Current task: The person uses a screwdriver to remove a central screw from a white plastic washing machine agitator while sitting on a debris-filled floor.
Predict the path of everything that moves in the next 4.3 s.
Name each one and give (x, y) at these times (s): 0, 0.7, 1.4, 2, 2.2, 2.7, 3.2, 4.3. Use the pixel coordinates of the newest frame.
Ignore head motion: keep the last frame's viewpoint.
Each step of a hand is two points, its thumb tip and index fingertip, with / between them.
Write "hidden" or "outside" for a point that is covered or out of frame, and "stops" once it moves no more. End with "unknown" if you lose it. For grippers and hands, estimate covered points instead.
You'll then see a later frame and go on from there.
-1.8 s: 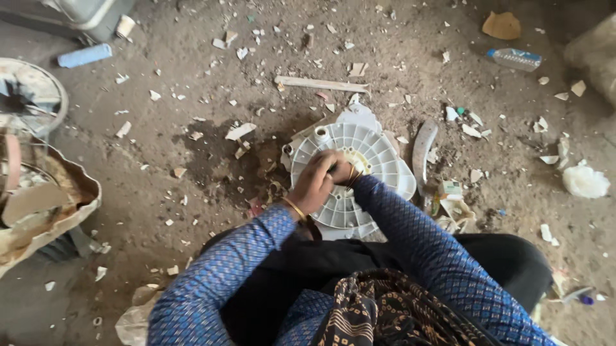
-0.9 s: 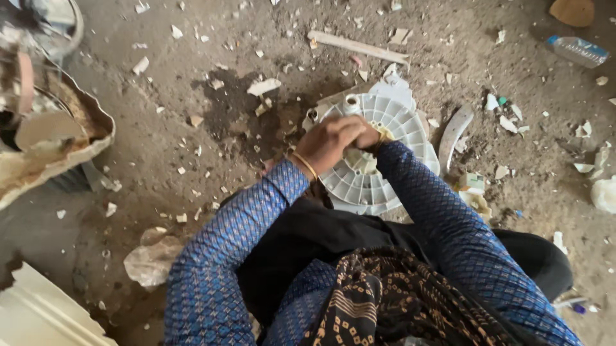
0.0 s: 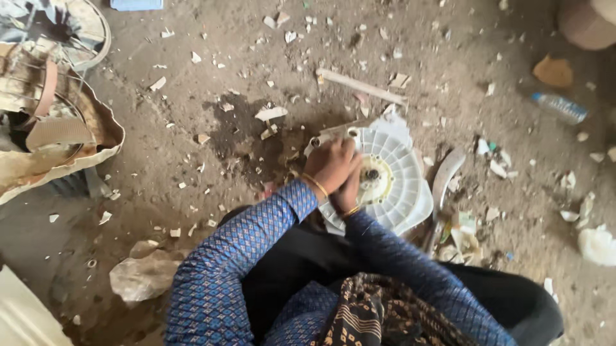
green-handled screwdriver: hidden hidden (352, 151) hidden hidden hidden (363, 158) (365, 148)
left hand: (361, 154)/(350, 147) (359, 156)/(351, 149) (358, 156)/(354, 146) (360, 161)/(362, 155) (358, 156)/(365, 149) (362, 157)/(371, 152) (357, 161)/(368, 147) (359, 125)/(348, 126)
right hand: (336, 169)/(359, 154) (333, 170)/(342, 162) (334, 159)/(341, 151) (356, 146)/(366, 139) (339, 160)/(341, 148) (341, 159)/(343, 144) (351, 163)/(349, 153) (368, 154)/(368, 144)

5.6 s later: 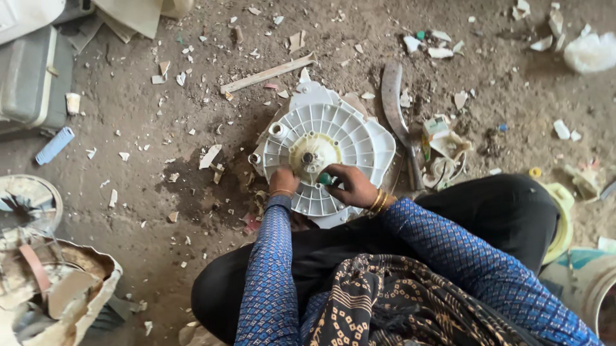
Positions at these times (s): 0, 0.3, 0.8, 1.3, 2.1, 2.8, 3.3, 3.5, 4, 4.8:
green-handled screwdriver: (324, 179) (322, 180) (349, 150) (379, 117) (346, 140) (298, 168) (288, 197) (290, 193) (290, 193) (292, 205)
left hand: (295, 175)/(290, 171) (286, 167)/(278, 171) (439, 141)/(444, 112) (298, 148)/(275, 137) (318, 176)/(313, 146) (275, 173)/(271, 164) (272, 209)/(277, 205) (278, 208)/(281, 200) (278, 205)/(281, 198) (278, 228)/(283, 215)
right hand: (328, 189)/(321, 176) (331, 191)/(322, 177) (317, 180)/(315, 167) (371, 126)/(375, 121) (337, 144)/(339, 136) (323, 176)/(325, 175) (329, 173)/(339, 143) (324, 182)/(332, 144) (323, 186)/(330, 145) (324, 190)/(331, 145)

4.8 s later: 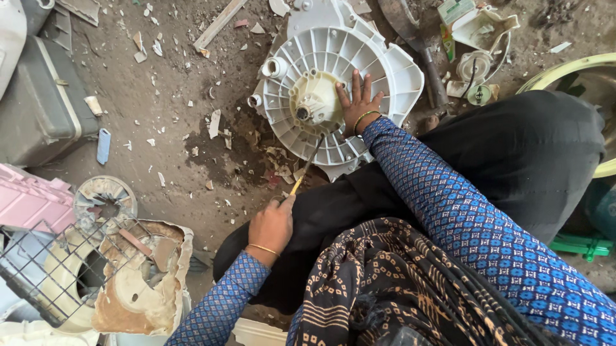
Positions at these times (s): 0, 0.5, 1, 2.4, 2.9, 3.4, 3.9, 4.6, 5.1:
green-handled screwdriver: (298, 183) (296, 182) (292, 179) (290, 176) (305, 186) (286, 174) (292, 185) stops
left hand: (289, 212)/(292, 196) (288, 210)/(290, 193) (283, 201)/(286, 190) (282, 192)/(281, 183) (297, 209)/(296, 197) (276, 181)/(276, 170) (282, 205)/(281, 194) (284, 203)/(282, 191) (283, 199)/(282, 189)

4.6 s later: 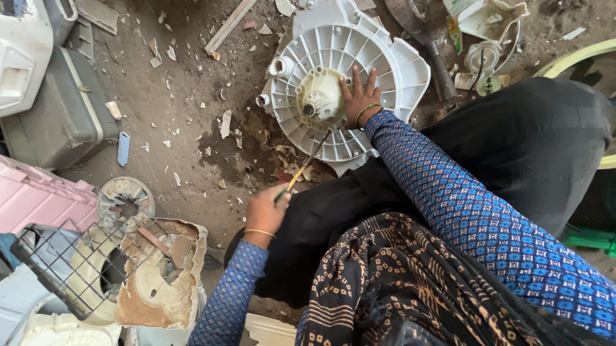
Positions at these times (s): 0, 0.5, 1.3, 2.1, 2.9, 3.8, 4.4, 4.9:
green-handled screwdriver: (296, 177) (293, 177) (299, 168) (297, 167) (311, 163) (311, 173) (303, 166) (301, 159)
left hand: (288, 194)/(286, 183) (287, 190)/(285, 181) (296, 174)/(299, 168) (295, 169)/(300, 165) (306, 182)/(305, 181) (312, 189)/(312, 186) (300, 183)/(298, 181) (300, 162)/(303, 157)

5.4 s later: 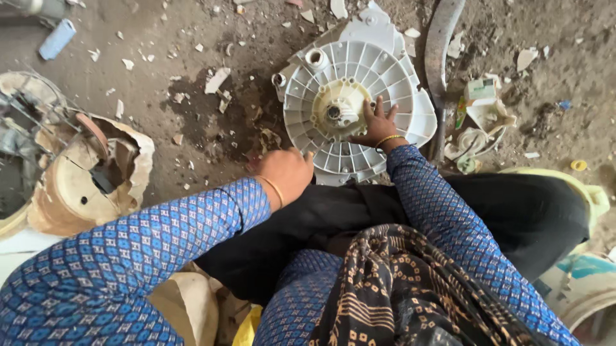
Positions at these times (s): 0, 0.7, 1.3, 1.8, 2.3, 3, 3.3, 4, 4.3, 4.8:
green-handled screwdriver: (310, 156) (314, 142) (318, 127) (316, 121) (317, 118) (323, 108) (324, 117) (327, 140) (327, 138) (327, 135)
left hand: (301, 168)/(303, 158) (333, 95)/(328, 77) (327, 135)/(333, 108) (314, 128)/(310, 107) (305, 122)/(312, 101) (309, 124)/(303, 101) (305, 127)/(295, 110) (340, 143)/(319, 137) (334, 145)/(327, 126) (326, 142)/(326, 127)
right hand: (348, 143)/(368, 101) (319, 145)/(323, 114) (313, 143)/(300, 128) (299, 133)/(310, 110) (308, 133)/(311, 104) (321, 119)/(313, 97) (312, 124)/(318, 99) (315, 160)/(332, 134) (319, 144)/(310, 134) (312, 138)/(312, 131)

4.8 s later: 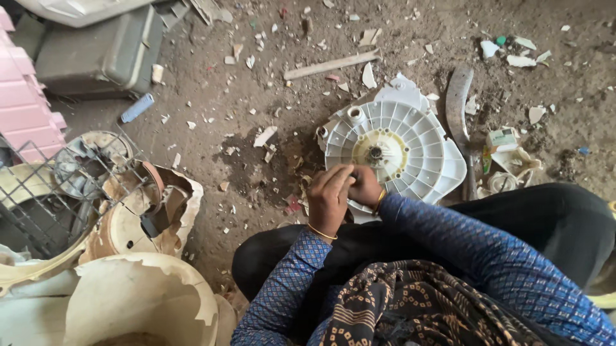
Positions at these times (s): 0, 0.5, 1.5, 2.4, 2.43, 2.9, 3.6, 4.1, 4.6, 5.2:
green-handled screwdriver: (351, 179) (347, 173) (345, 178) (346, 194) (346, 193) (340, 183) (352, 183) (346, 183) (346, 183) (344, 179)
right hand: (338, 184)/(338, 179) (342, 191)/(352, 166) (345, 194)/(332, 184) (336, 193)/(344, 171) (335, 193)/(341, 175) (337, 193)/(340, 175) (343, 193)/(336, 181) (343, 196)/(349, 174) (343, 192)/(345, 171) (344, 188)/(345, 168)

